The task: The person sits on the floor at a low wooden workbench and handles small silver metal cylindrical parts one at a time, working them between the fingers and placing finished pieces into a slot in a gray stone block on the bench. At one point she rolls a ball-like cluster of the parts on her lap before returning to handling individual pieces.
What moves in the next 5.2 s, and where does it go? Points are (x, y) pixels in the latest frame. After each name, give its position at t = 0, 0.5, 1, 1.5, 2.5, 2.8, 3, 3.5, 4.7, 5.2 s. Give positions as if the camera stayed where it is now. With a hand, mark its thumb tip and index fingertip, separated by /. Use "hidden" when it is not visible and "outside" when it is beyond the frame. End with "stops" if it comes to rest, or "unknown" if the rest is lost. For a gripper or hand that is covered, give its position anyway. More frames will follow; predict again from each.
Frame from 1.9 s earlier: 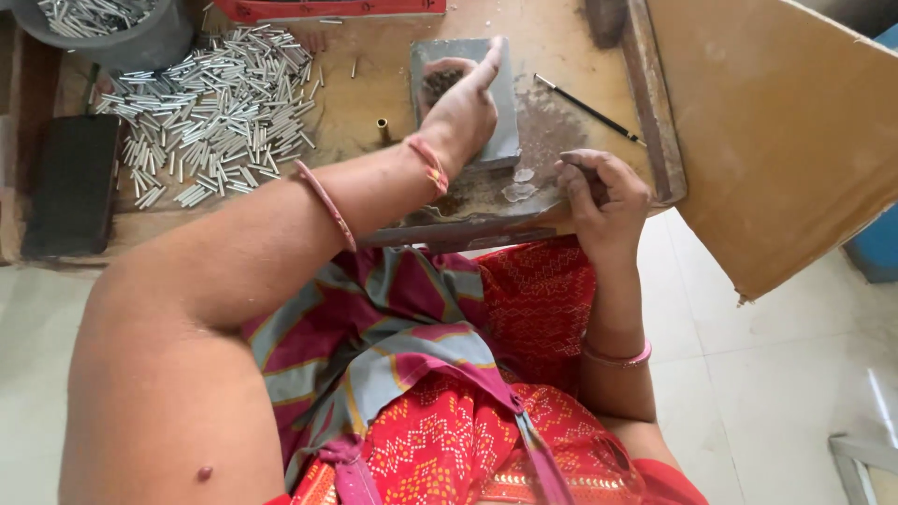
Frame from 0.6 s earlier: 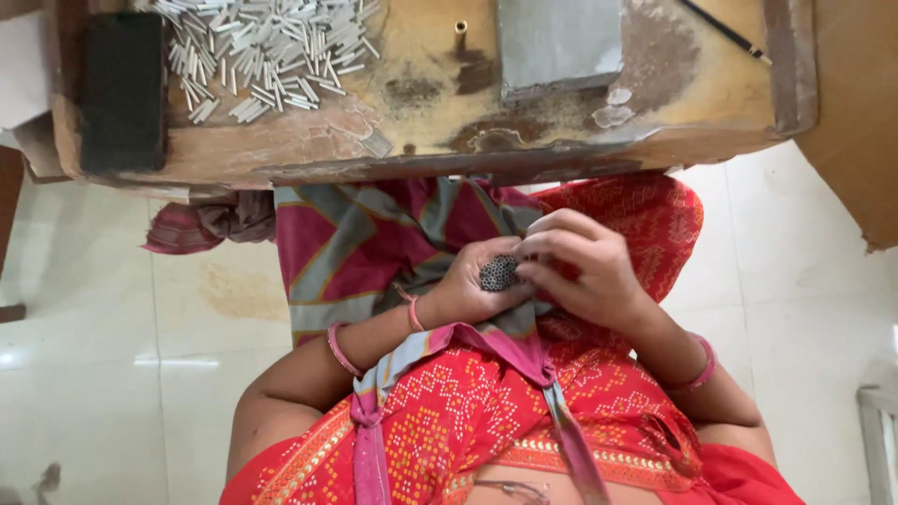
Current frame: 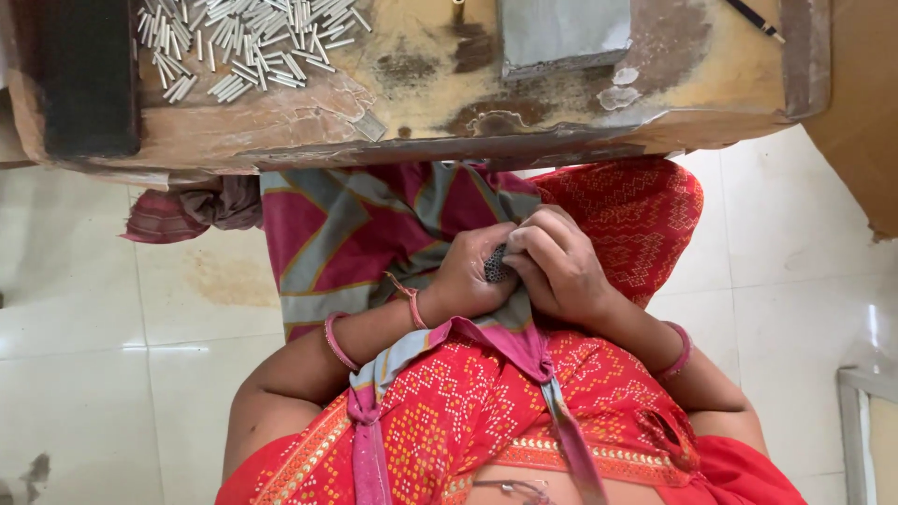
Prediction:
bundle of silver tubes with brown bristles: (495, 264) (497, 256) (487, 239) (455, 196) (360, 69) outside outside outside hidden hidden
left hand: (521, 267)/(518, 250) (524, 273)/(511, 267) (509, 263)/(498, 252) (519, 279)/(524, 240) (363, 64)/(368, 8) outside outside outside outside (364, 133)/(363, 115)
right hand: (511, 259)/(519, 249) (521, 241)/(526, 243) (538, 217)/(543, 216) (486, 262)/(494, 242) outside outside outside outside outside outside

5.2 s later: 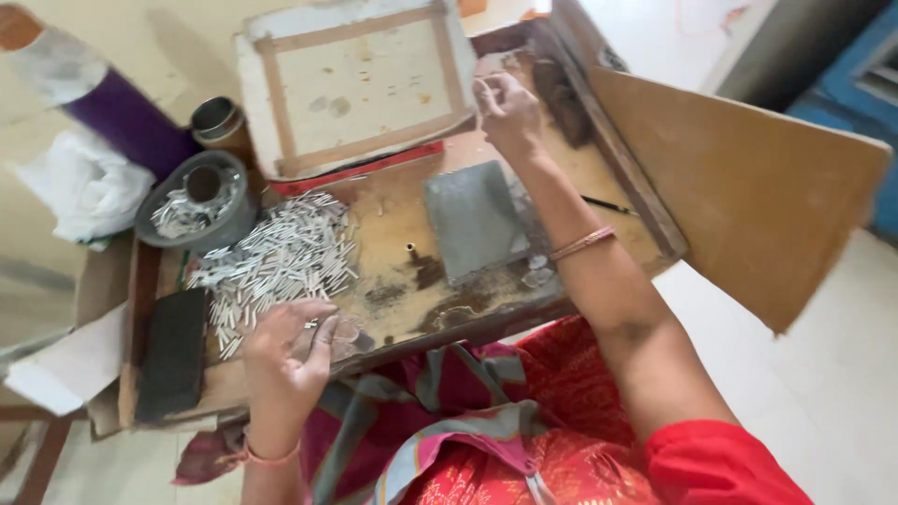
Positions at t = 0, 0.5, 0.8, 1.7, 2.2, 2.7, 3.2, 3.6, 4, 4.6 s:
clump of dark brown bristles: (570, 118) (570, 118) (568, 115) (588, 151) (599, 159) (600, 160) (600, 161) (594, 165) (602, 171) (601, 172)
left hand: (338, 327)/(334, 316) (337, 291)/(331, 288) (333, 300)/(328, 293) (335, 294)/(329, 287) (345, 294)/(341, 290) (348, 292)/(345, 289) (347, 294)/(344, 290) (437, 262)/(436, 259) (596, 111)/(591, 148) (581, 100)/(591, 136)
right hand: (476, 82)/(482, 83) (595, 130)/(563, 83) (588, 138)/(557, 96) (618, 183)/(571, 121) (623, 182)/(583, 147) (612, 172)/(591, 155) (600, 165)/(595, 154) (607, 184)/(585, 157) (603, 183)/(597, 169) (624, 162)/(604, 140)

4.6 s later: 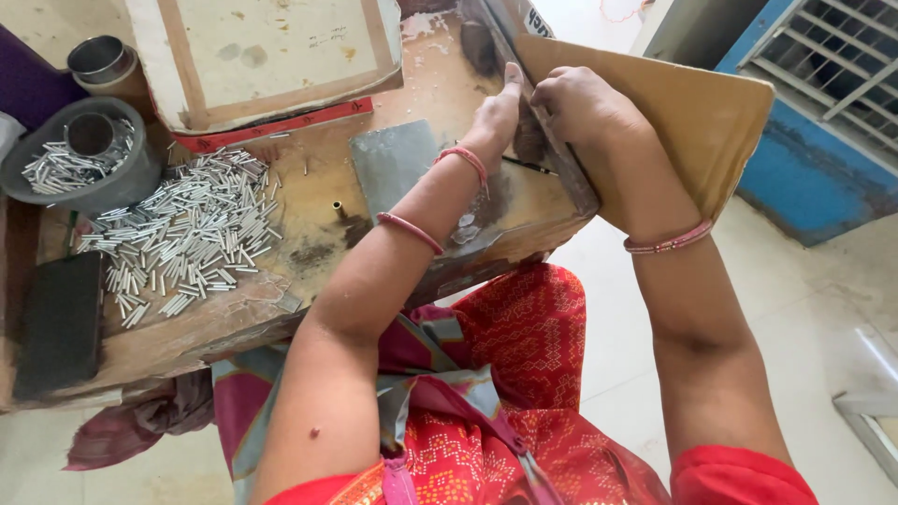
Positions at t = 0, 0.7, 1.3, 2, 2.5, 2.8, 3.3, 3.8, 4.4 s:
clump of dark brown bristles: (530, 137) (531, 145) (536, 141) (530, 136) (529, 134) (527, 139) (501, 116) (333, 138) (316, 173)
left hand: (514, 63)/(521, 103) (525, 65)/(540, 96) (531, 73)/(533, 107) (507, 141)/(490, 128) (302, 201)/(292, 192) (337, 202)/(320, 173) (391, 194)/(398, 184) (305, 199)/(308, 184) (203, 180)/(199, 166)
right hand: (552, 126)/(534, 103) (543, 156)/(513, 104) (548, 157)/(532, 134) (540, 155)/(519, 123) (537, 150)/(524, 130) (528, 148)/(523, 135) (498, 125)/(488, 99) (331, 158)/(331, 148) (305, 171)/(323, 152)

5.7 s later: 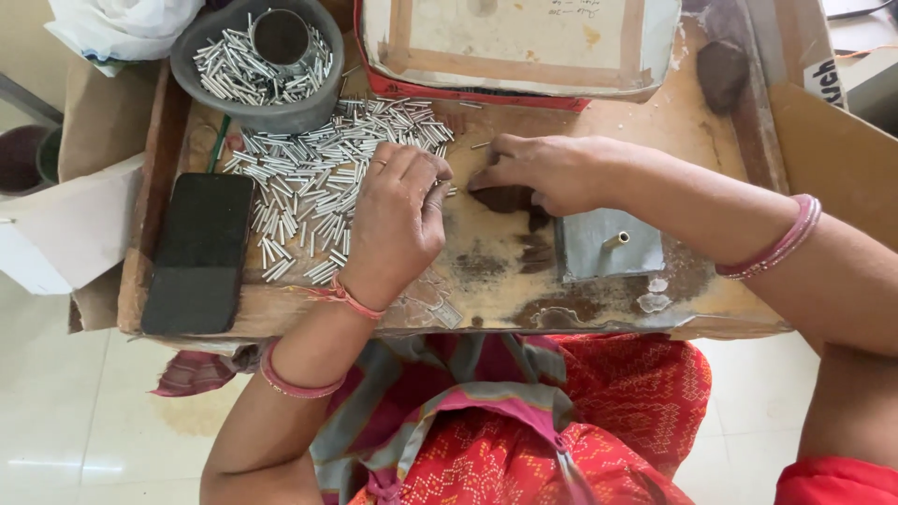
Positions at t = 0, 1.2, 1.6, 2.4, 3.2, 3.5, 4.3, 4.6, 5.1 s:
small brass tube: (615, 241) (615, 241) (615, 241) (615, 241) (615, 241) (615, 241) (612, 231) (614, 227) (619, 222)
clump of dark brown bristles: (502, 195) (514, 179) (533, 232) (539, 230) (543, 239) (544, 237) (539, 219) (544, 223) (537, 213)
left hand: (441, 189)/(443, 177) (523, 231)/(524, 221) (526, 231)/(520, 223) (536, 165)/(545, 143) (549, 154)/(563, 140) (540, 176)/(546, 159) (544, 134)/(552, 124) (548, 130)/(558, 131) (526, 208)/(524, 181)
right hand: (539, 207)/(472, 187) (521, 188)/(515, 168) (537, 231)/(533, 213) (579, 246)/(584, 209) (578, 298)/(576, 278) (534, 292)/(540, 277) (599, 237)/(594, 221) (601, 230)/(597, 211) (549, 216)/(541, 193)

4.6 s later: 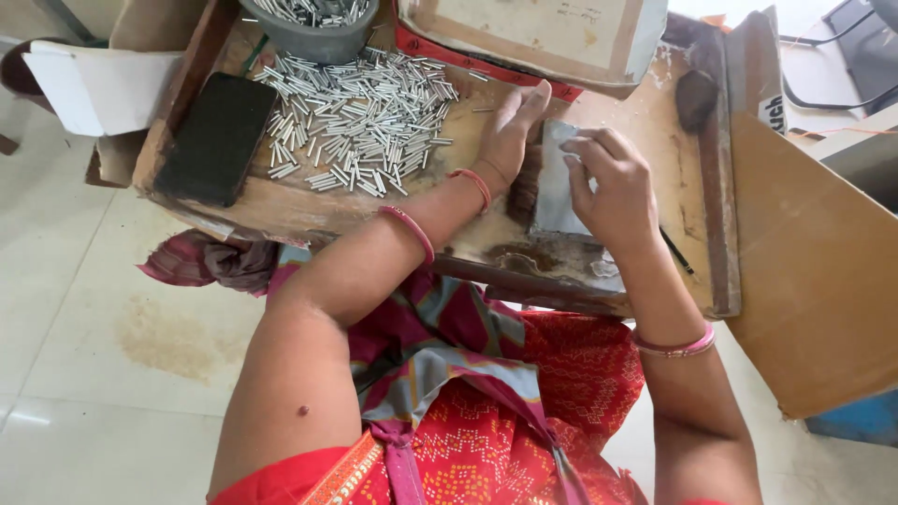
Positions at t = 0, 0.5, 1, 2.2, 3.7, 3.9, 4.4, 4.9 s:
left hand: (540, 87)/(549, 96) (514, 158)/(515, 135) (529, 165)/(524, 155) (526, 115)/(536, 109) (547, 106)/(544, 107) (540, 81)/(547, 93) (548, 80)/(550, 96) (543, 175)/(515, 113)
right hand: (571, 161)/(569, 143) (533, 169)/(528, 148) (563, 72)/(565, 54) (540, 164)/(532, 152) (594, 201)/(592, 178) (555, 179)/(567, 121) (566, 184)/(564, 129) (681, 72)/(678, 62)

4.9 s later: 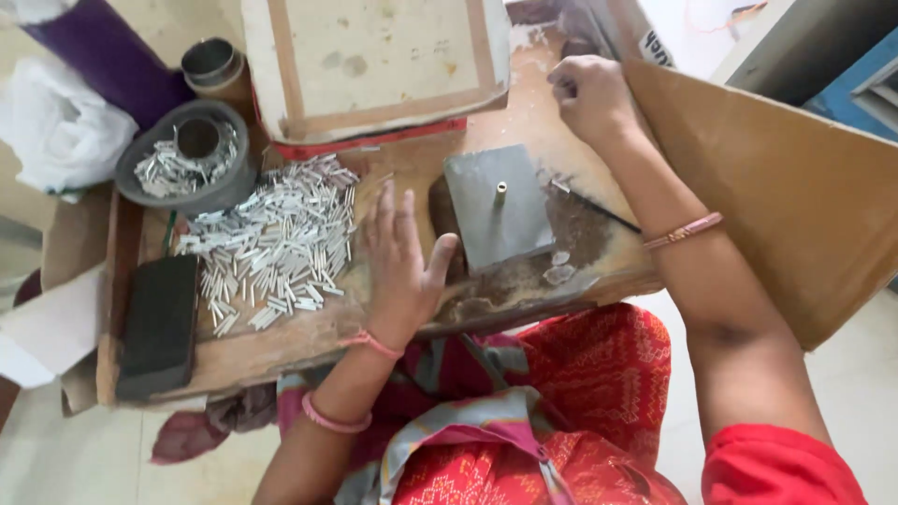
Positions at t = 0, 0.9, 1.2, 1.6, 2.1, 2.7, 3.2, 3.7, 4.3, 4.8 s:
left hand: (459, 244)/(411, 196) (418, 241)/(409, 219) (406, 239)/(396, 224) (380, 251)/(376, 241) (378, 248)/(377, 243) outside outside (422, 275)/(443, 243) (499, 310)/(435, 235) (478, 236)/(424, 183)
right hand: (559, 84)/(552, 76) (527, 28)/(535, 30) (539, 23)/(548, 24) (487, 99)/(487, 100) (460, 242)/(456, 236) (456, 207)/(447, 200) (464, 259)/(466, 255) (460, 286)/(453, 276) (504, 266)/(505, 260) (497, 270)/(500, 262)

